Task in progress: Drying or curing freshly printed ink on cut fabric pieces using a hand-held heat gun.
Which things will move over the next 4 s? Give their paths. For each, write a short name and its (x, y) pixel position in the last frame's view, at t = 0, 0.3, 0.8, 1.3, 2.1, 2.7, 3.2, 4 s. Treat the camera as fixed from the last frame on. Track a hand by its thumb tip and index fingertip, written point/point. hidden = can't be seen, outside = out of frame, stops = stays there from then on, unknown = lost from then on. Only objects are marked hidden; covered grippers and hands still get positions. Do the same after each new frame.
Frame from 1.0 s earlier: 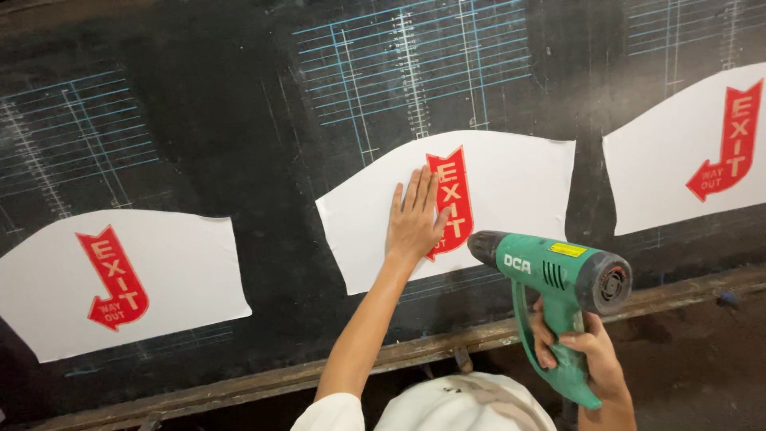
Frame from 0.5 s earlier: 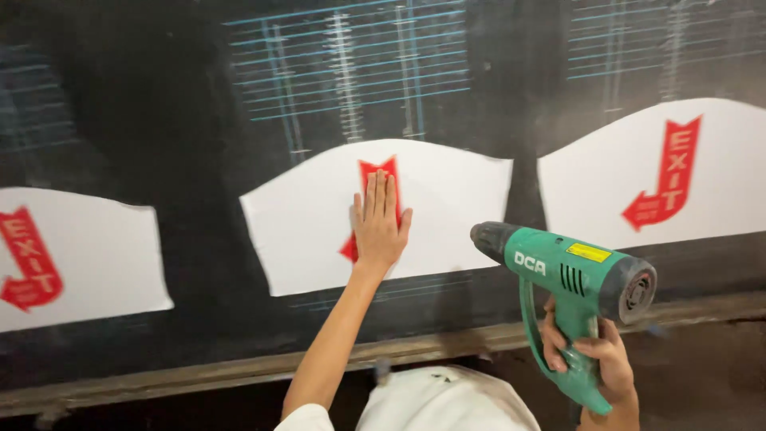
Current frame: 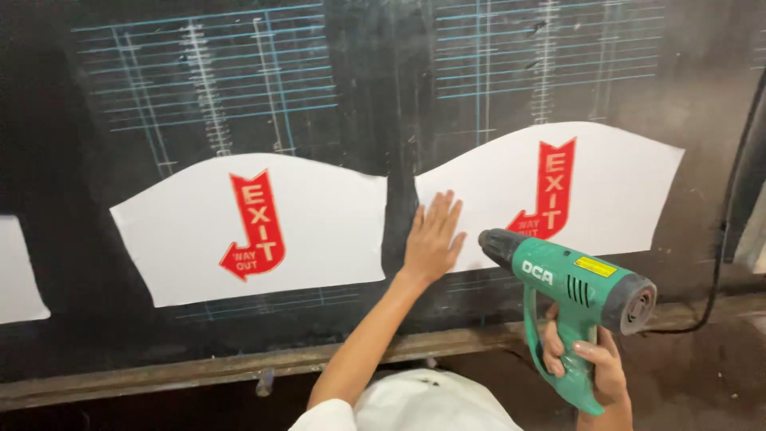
green heat gun: (577, 291) (569, 294) (578, 282) (570, 289) (561, 286) (576, 266) (581, 253) (605, 217)
left hand: (462, 232)/(457, 198) (452, 231)/(448, 198) (444, 233)/(440, 201) (440, 236)/(429, 207) (455, 235)/(427, 203) (463, 240)/(451, 208) (469, 241)/(465, 210) (474, 243)/(472, 210)
right hand: (581, 344)/(553, 310) (571, 343)/(547, 313) (587, 334)/(559, 302) (582, 344)/(556, 311) (578, 340)/(547, 311) (585, 320)/(559, 287) (589, 308)/(562, 276) (612, 273)/(576, 240)

